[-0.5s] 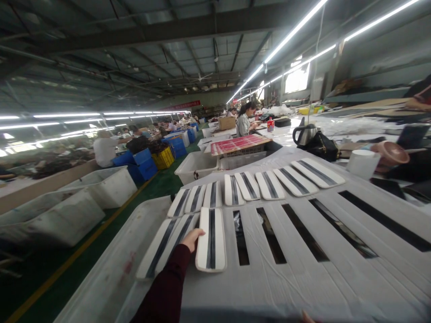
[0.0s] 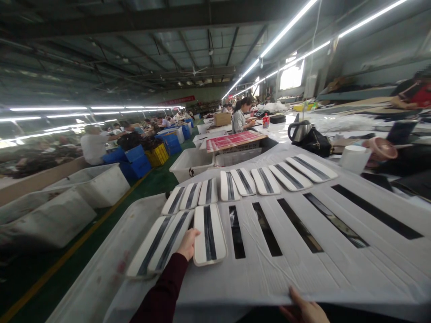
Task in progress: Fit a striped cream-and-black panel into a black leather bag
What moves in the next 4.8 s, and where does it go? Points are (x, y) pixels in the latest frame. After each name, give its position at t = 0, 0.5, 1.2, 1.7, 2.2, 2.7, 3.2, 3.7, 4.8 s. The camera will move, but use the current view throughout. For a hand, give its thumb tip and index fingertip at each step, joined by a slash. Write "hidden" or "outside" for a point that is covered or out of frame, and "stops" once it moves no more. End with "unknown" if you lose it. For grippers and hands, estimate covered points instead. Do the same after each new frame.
cream panel with black stripe: (209, 234) (205, 226) outside hidden hidden hidden hidden hidden hidden
left hand: (201, 226)/(203, 229) (198, 225)/(196, 219) outside unknown
right hand: (285, 286)/(291, 289) (285, 285)/(293, 290) outside unknown

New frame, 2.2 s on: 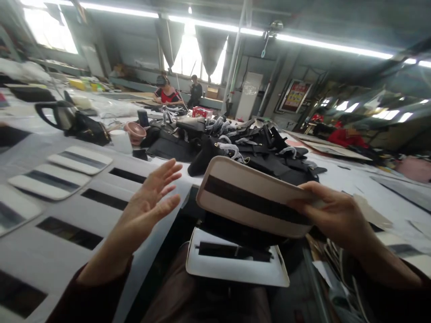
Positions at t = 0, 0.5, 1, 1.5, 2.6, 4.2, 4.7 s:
black leather bag with cream lining: (237, 252) (234, 250) (237, 258) (235, 256) (235, 265) (236, 249) (234, 244)
cream panel with black stripe: (255, 199) (249, 200) (254, 218) (250, 219) (235, 243) (231, 244) (231, 240)
left hand: (178, 196)/(171, 161) (205, 220)/(209, 220) (208, 236)/(212, 235) (197, 245)/(197, 237) (192, 253)/(192, 244) (192, 234)/(204, 243) (190, 231)/(201, 235)
right hand: (288, 199)/(291, 195) (277, 207)/(280, 206) (275, 219)/(278, 219) (271, 218)/(273, 215) (245, 232)/(251, 231) (200, 258)/(194, 243) (201, 260)/(193, 241)

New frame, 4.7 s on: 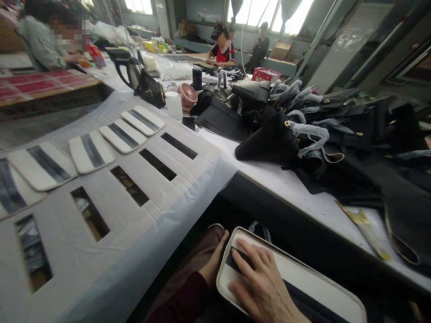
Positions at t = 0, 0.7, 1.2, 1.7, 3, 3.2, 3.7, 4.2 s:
black leather bag with cream lining: (291, 290) (293, 303) (297, 305) (301, 311) (309, 316) (309, 315) (311, 318) (314, 317)
cream panel with black stripe: (291, 287) (296, 295) (301, 296) (302, 300) (307, 306) (307, 305) (308, 306) (309, 308)
left hand: (228, 233)/(239, 239) (226, 239)/(237, 246) (226, 240)/(244, 254) (235, 253)/(234, 239) (239, 252)/(226, 258) (240, 253)/(226, 255) (245, 257)/(228, 250) (249, 260)/(230, 248)
right hand: (238, 284)/(232, 255) (238, 280)/(233, 254) (238, 278)/(233, 256) (236, 279)/(236, 250) (238, 281)/(242, 254) (238, 281)/(242, 255) (238, 283)/(241, 256) (236, 281)/(240, 251)

